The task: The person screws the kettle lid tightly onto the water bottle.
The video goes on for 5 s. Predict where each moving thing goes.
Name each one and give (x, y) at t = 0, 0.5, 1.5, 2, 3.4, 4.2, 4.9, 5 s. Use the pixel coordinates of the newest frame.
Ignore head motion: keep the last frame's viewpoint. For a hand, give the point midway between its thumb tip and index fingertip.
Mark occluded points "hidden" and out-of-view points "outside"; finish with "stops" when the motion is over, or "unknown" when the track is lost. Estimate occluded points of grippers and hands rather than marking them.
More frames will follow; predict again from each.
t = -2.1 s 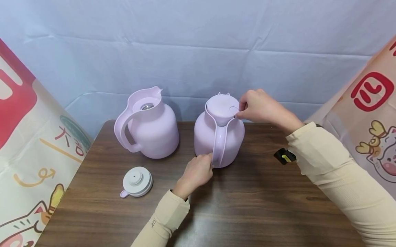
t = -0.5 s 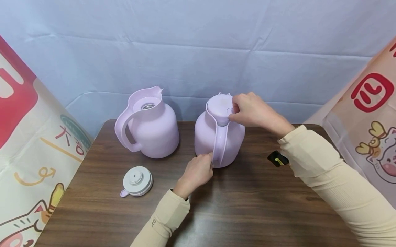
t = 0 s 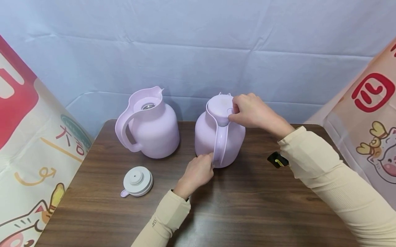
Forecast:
left hand: (217, 165) (217, 165) (218, 165) (217, 166) (208, 161) (206, 158) (198, 172) (195, 176)
right hand: (240, 116) (240, 117) (241, 118) (243, 122) (231, 157) (219, 158) stops

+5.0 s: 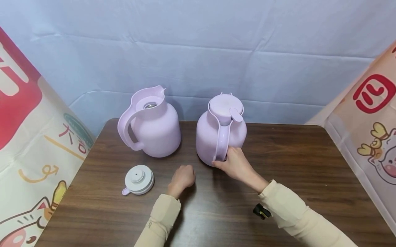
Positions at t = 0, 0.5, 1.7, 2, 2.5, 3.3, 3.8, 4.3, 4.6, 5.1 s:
lilac thermos kettle: (221, 137) (223, 136) (232, 134) (239, 133) (253, 130) (272, 125) (280, 122) stops
round lilac kettle lid with lever: (226, 106) (229, 105) (241, 103) (249, 101) (266, 98) (290, 94) (299, 92) stops
right hand: (221, 159) (232, 159) (253, 155) (259, 154) (273, 151) (294, 145) (303, 142) (306, 141) stops

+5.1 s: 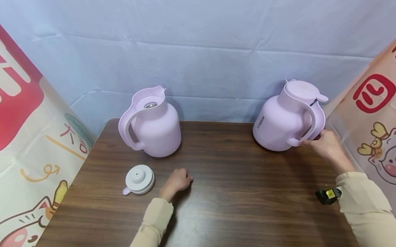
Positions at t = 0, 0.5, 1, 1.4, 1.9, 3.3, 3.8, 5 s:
left hand: (194, 179) (187, 172) (174, 163) (161, 161) (144, 158) (138, 146) (142, 147) (147, 148)
right hand: (308, 140) (308, 142) (302, 151) (294, 153) (287, 158) (273, 171) (272, 173) (266, 173)

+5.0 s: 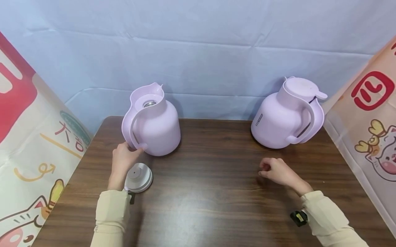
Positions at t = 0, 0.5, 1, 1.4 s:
lilac thermos kettle: (155, 124) (156, 124) (160, 125) (165, 126)
left hand: (145, 147) (149, 149) (153, 152) (159, 155)
right hand: (264, 171) (262, 171) (257, 171) (253, 170)

